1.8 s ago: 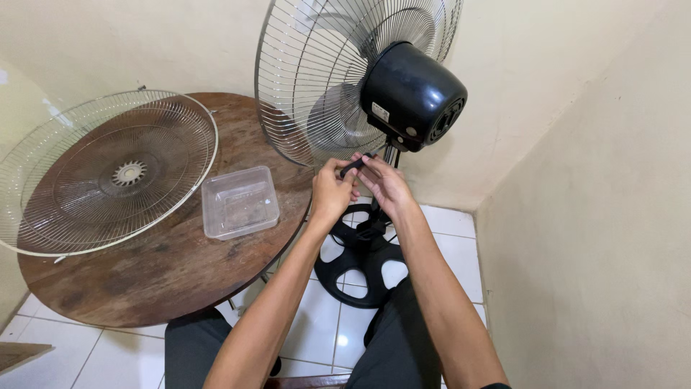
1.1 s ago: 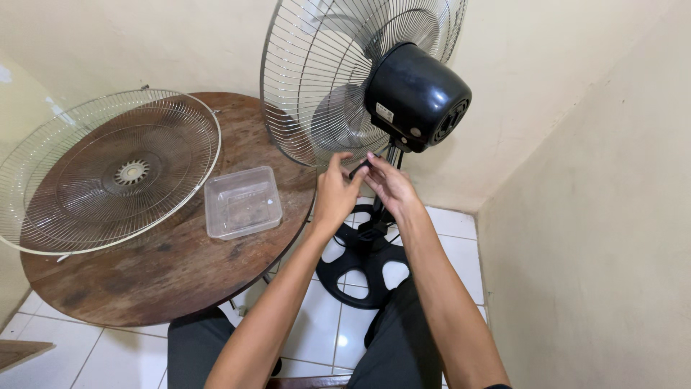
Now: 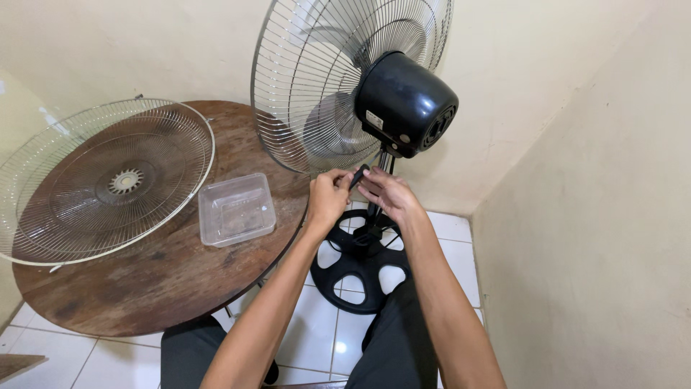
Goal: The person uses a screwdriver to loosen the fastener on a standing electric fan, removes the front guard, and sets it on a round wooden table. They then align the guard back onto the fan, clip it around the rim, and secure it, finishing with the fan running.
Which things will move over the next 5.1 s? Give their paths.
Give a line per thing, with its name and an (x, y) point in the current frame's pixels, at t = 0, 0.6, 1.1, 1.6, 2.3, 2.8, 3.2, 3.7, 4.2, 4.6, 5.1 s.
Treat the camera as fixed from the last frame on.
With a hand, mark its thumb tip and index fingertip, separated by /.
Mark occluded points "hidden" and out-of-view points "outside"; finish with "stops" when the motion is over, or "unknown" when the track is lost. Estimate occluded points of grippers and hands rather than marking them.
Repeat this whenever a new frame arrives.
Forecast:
left hand: (352, 175)/(352, 173) (359, 167)/(361, 176) (358, 173)/(357, 169) (363, 181)/(361, 178) (361, 182)/(356, 169) (358, 179)/(355, 166) (356, 181)/(353, 178) (358, 174)/(354, 176) (365, 179)/(351, 156) (371, 180)/(362, 154) (361, 176)/(354, 152)
right hand: (369, 171)/(370, 167) (371, 167)/(368, 164) (376, 163)/(379, 160) (374, 160)/(369, 159) stops

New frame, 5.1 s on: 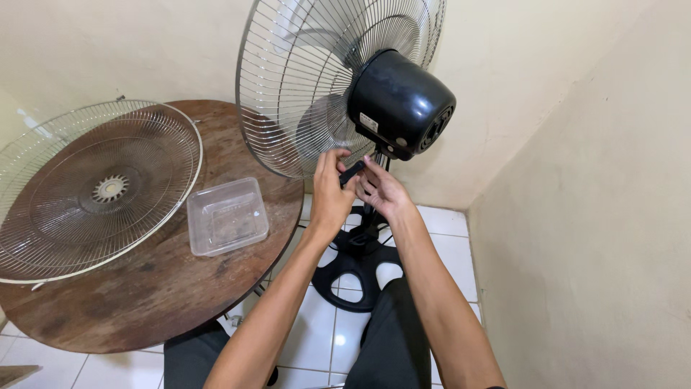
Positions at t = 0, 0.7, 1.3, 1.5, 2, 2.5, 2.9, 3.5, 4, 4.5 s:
left hand: (355, 179)/(347, 153) (359, 178)/(342, 157) (350, 179)/(340, 171) (352, 188)/(344, 168) (359, 184)/(359, 165) (352, 178)/(352, 165) (356, 177)/(353, 161) (358, 186)/(356, 167) (351, 182)/(353, 172) (360, 180)/(362, 163)
right hand: (369, 158)/(365, 163) (369, 160)/(364, 160) (367, 162)/(363, 163) (371, 161)/(366, 164) (374, 161)/(369, 164) (372, 160)/(369, 162) (376, 160)/(372, 161) (372, 162)/(366, 163) (409, 160)/(414, 157) (419, 112)/(457, 78)

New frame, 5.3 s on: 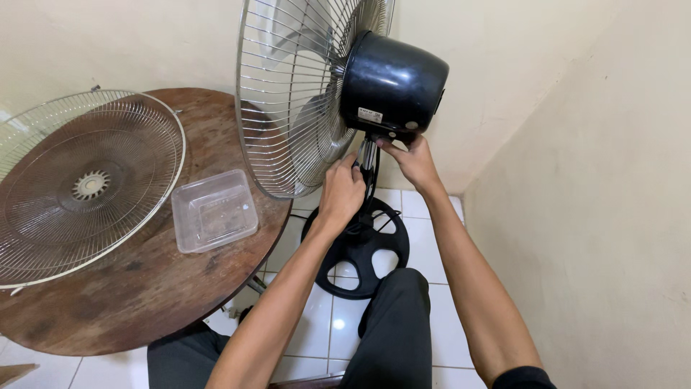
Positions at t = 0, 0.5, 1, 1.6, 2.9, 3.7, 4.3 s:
black-handled screwdriver: (356, 162) (358, 163) (367, 165) (380, 154) (319, 24) (305, 15) outside
black standing fan: (367, 108) (365, 110) (372, 110) (370, 110) (367, 127) (367, 145) (376, 147)
left hand: (355, 166)/(354, 148) (355, 167)/(354, 148) (367, 165)/(367, 140) (371, 185)/(377, 144) (337, 33)/(338, 13) (311, 30)/outside (325, 19)/outside
right hand: (380, 144)/(385, 128) (380, 140)/(379, 132) (388, 141)/(386, 133) (393, 141)/(396, 126) (453, 115)/(455, 109) (544, 91)/(565, 57) (438, 38)/outside

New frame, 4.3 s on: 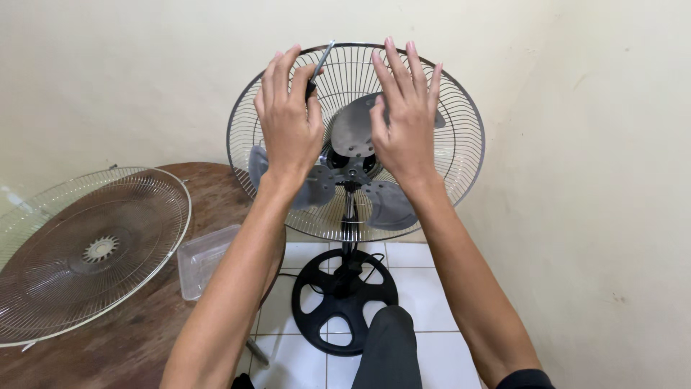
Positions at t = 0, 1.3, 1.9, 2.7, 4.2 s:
black-handled screwdriver: (313, 80) outside (14, 275) (214, 268) (203, 280)
black standing fan: (352, 175) (324, 197) stops
left hand: (309, 98)/(312, 71) outside (24, 283)/(7, 258) (205, 283)/(208, 265) (148, 307)/(150, 293)
right hand: (383, 102)/(379, 53) outside (64, 226)/(60, 228) (244, 263)/(237, 253) (177, 277)/(176, 243)

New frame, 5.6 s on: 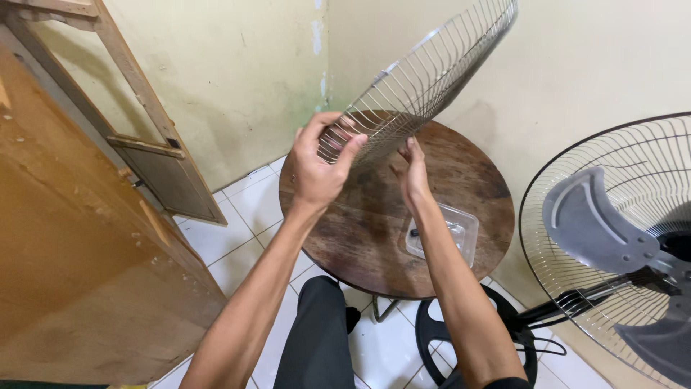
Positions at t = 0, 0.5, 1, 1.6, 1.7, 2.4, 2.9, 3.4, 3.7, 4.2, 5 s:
round wire front fan guard: (416, 113) (419, 92) (403, 135) (376, 136) (394, 112) (543, 133) (659, 228) outside outside outside outside
left hand: (365, 136)/(349, 119) (300, 101)/(287, 105) (219, 119)/(235, 128) (231, 131)/(249, 118) (254, 124)/(283, 120) (353, 120)/(372, 117) (447, 121)/(450, 141) (569, 142)/(567, 157) (676, 131)/(664, 142) (676, 114)/(661, 126) (636, 129)/(628, 129)
right hand: (413, 139)/(409, 131) (417, 127)/(438, 98) (577, 49)/(548, 49) (613, 30)/(586, 85) (663, 38)/(621, 95) outside outside outside outside outside outside

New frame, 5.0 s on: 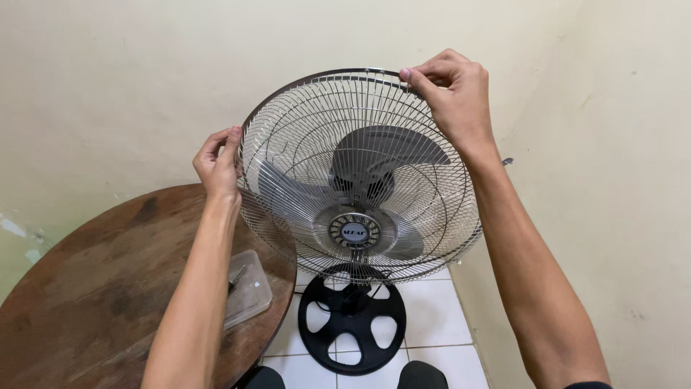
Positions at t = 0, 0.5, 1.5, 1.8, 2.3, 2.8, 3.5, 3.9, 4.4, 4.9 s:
round wire front fan guard: (354, 225) (335, 228) (387, 210) (379, 214) (381, 212) (383, 213) (384, 212) (366, 217) (368, 227) (374, 235)
left hand: (236, 130)/(237, 130) (236, 115)/(237, 116) (266, 125)/(260, 120) (250, 131)/(253, 131) (259, 142)/(259, 143) (260, 146)/(258, 146) (239, 117)/(258, 142) (368, 98)/(371, 71) (375, 98)/(371, 93) (395, 104)/(386, 109)
right hand: (405, 73)/(408, 75) (399, 79)/(401, 79) (413, 100)/(433, 63) (402, 102)/(419, 63) (400, 110)/(416, 68) (399, 111)/(414, 70) (408, 114)/(423, 73) (380, 123)/(404, 79) (375, 142)/(388, 95) (399, 128)/(402, 102)

